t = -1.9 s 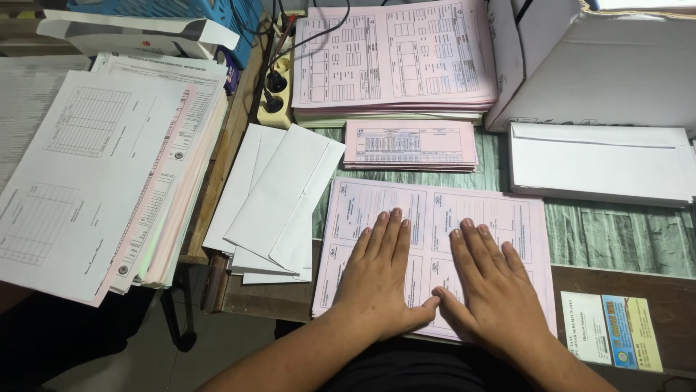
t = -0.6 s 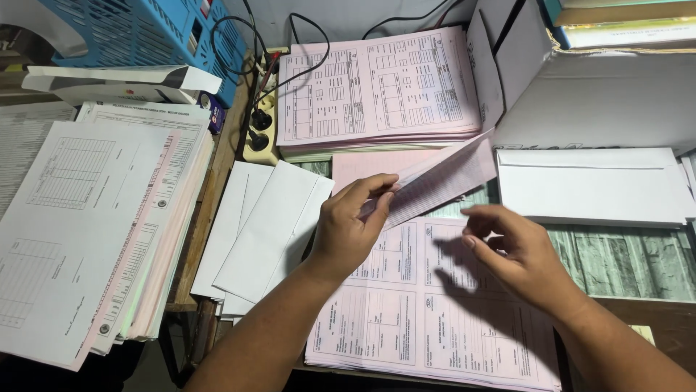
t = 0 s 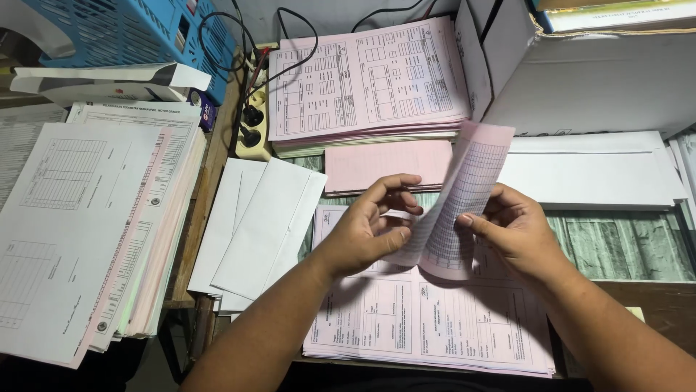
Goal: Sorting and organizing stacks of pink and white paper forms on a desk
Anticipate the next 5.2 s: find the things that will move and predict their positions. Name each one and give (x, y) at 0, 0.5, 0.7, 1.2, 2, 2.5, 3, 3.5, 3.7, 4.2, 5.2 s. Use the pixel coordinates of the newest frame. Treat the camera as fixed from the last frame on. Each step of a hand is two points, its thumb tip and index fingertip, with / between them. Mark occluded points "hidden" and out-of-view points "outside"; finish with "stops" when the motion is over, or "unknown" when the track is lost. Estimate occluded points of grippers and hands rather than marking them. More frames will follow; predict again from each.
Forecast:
pink form with dense blue grid: (457, 201) (448, 208) (449, 203) (449, 203) (448, 196) (458, 199) (431, 284) (421, 288) stops
left hand: (413, 238)/(415, 181) (407, 223)/(410, 250) (384, 216)/(395, 228) (370, 212)/(384, 213) (395, 208)/(378, 170) (364, 181)/(360, 158) (332, 265)/(313, 204) (337, 271)/(321, 230) (359, 271)/(341, 231) (436, 320)/(417, 244) (421, 298)/(363, 228)
right hand: (462, 217)/(466, 198) (463, 215)/(460, 209) (484, 205)/(470, 209) (505, 209)/(470, 189) (506, 208)/(503, 166) (561, 191)/(541, 146) (525, 280)/(560, 204) (500, 288)/(493, 251) (500, 290)/(520, 234) (423, 303)/(426, 243) (456, 310)/(469, 236)

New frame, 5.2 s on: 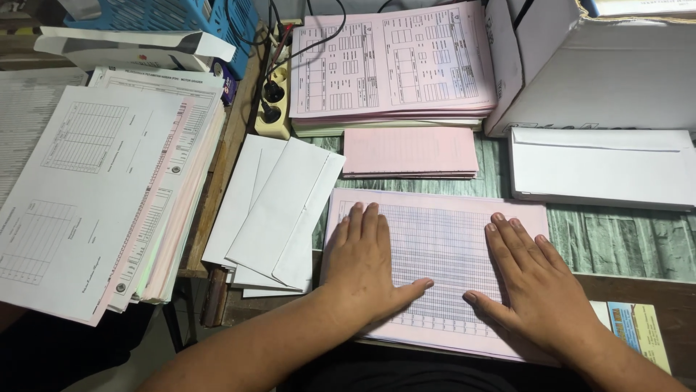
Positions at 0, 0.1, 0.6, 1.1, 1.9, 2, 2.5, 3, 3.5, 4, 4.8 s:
pink stock issue note form: (409, 150) (409, 150) (409, 150) (409, 150) (409, 150) (409, 150) (440, 144) (483, 176) (490, 171) (508, 123) (514, 184)
left hand: (436, 283)/(381, 210) (450, 284)/(425, 209) (446, 297)/(422, 215) (398, 314)/(395, 218) (390, 184)/(405, 167) (373, 184)/(404, 159) (396, 168)/(403, 154) (448, 229)/(448, 202) (419, 180)/(414, 168) (351, 132)/(346, 125) (371, 146)/(364, 124)
right hand: (470, 297)/(489, 224) (469, 292)/(489, 224) (448, 277)/(466, 216) (477, 298)/(490, 217) (467, 242)/(475, 207) (464, 232)/(468, 216) (476, 210)/(468, 196) (468, 240)/(468, 180) (511, 199)/(500, 174) (620, 153)/(615, 161) (558, 227)/(557, 166)

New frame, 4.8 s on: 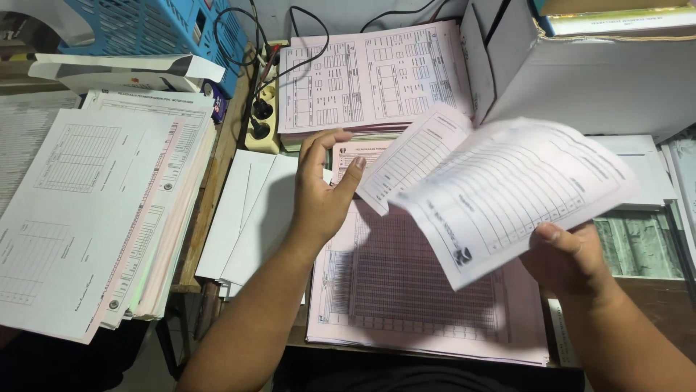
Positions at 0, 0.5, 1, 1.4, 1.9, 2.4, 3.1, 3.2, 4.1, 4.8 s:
pink stock issue note form: (495, 191) (518, 260) (490, 194) (474, 187) (423, 236) (418, 237) (441, 220) (448, 214) (431, 278) (414, 275)
left hand: (356, 159)/(349, 138) (405, 245)/(423, 192) (378, 194)/(385, 162) (363, 188)/(371, 152) (368, 190)/(372, 144) (373, 190)/(375, 141) (383, 181)/(362, 129) (372, 171)/(342, 120) (352, 236)/(349, 202) (433, 328)/(437, 260)
right hand: (537, 230)/(533, 173) (523, 248)/(551, 203) (549, 193)/(531, 154) (618, 143)/(529, 121) (497, 231)/(476, 197) (476, 235)/(468, 203) (494, 216)/(491, 191) (521, 201)/(520, 185) (526, 293)/(508, 264) (474, 315)/(450, 278)

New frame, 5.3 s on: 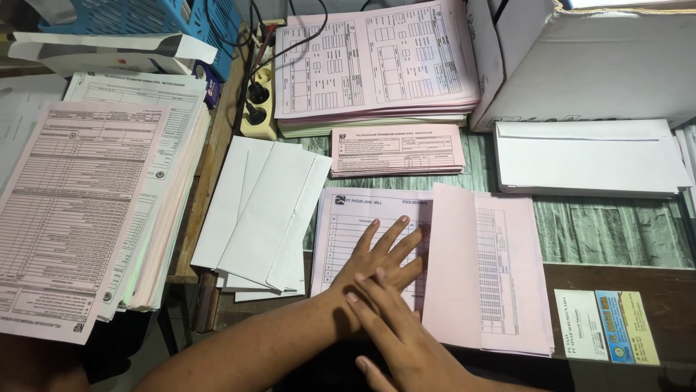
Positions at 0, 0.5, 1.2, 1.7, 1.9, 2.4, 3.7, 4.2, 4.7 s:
pink stock issue note form: (411, 267) (425, 267) (427, 268) (424, 266) (423, 269) (430, 272) (420, 272) stops
left hand: (407, 304)/(423, 263) (434, 317)/(440, 246) (434, 318)/(437, 246) (423, 304)/(399, 218) (400, 292)/(365, 214) (471, 323)/(443, 222) (405, 292)/(368, 212) (456, 322)/(424, 243) (409, 300)/(371, 231)
right hand: (357, 360)/(349, 293) (450, 306)/(461, 249) (438, 261)/(456, 237) (444, 286)/(466, 216) (460, 285)/(482, 216) (460, 285)/(482, 217) (454, 305)/(473, 237) stops

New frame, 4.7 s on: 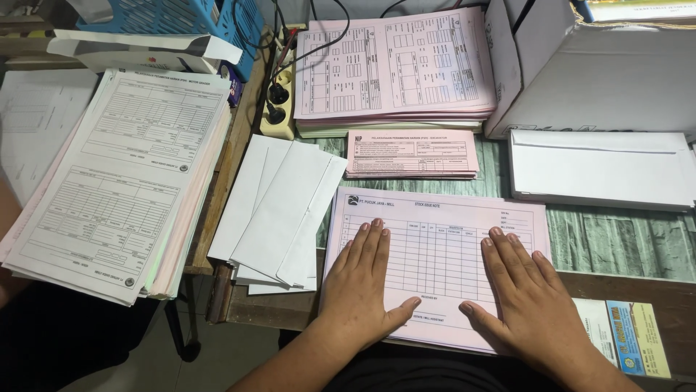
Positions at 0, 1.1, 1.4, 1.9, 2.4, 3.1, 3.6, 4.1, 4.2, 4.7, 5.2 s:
pink NP form with black table: (411, 154) (478, 153) (497, 184) (495, 195) (484, 186) (512, 146) (447, 266) (441, 267) stops
left hand: (419, 299)/(385, 229) (411, 174)/(415, 161) (425, 203)/(421, 184) (440, 231)/(438, 162) (421, 216)/(424, 165) (367, 151)/(362, 155) (353, 261)/(341, 198) (385, 261)/(374, 200) (429, 294)/(431, 224) (436, 309)/(449, 242) (433, 308)/(431, 221)
right hand: (464, 307)/(486, 240) (480, 213)/(481, 176) (485, 218)/(486, 188) (488, 254)/(473, 236) (492, 234)/(479, 206) (640, 174)/(667, 166) (533, 282)/(534, 223) (514, 281)/(505, 249) (512, 284)/(504, 251) (469, 284)/(468, 226) (435, 290)/(453, 219)

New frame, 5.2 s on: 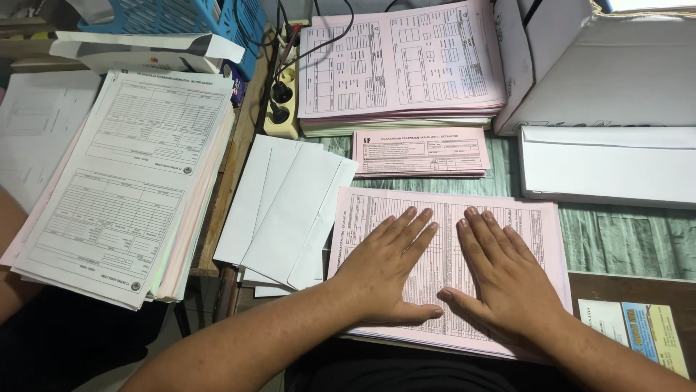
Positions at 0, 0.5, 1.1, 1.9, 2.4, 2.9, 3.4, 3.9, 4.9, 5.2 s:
pink NP form with black table: (446, 272) (452, 277) (452, 274) (445, 294) stops
pink NP form with black table: (420, 150) (420, 150) (420, 150) (423, 150) (493, 154) (500, 180) (472, 208) (465, 202) (504, 202) (490, 214)
left hand: (441, 313)/(438, 224) (417, 285)/(383, 204) (428, 298)/(397, 218) (391, 177)/(403, 165) (430, 182)/(433, 169) (444, 223)/(440, 191) (462, 233)/(460, 230) (431, 247)/(435, 232) (444, 213)/(441, 169) (432, 228)/(418, 212)
right hand: (443, 293)/(461, 221) (480, 290)/(508, 221) (480, 290)/(507, 220) (471, 237)/(482, 244) (486, 217)/(496, 179) (496, 208)/(508, 178) (490, 211)/(487, 195) (485, 210)/(483, 199) (543, 206)/(534, 173) (542, 229)/(527, 191)

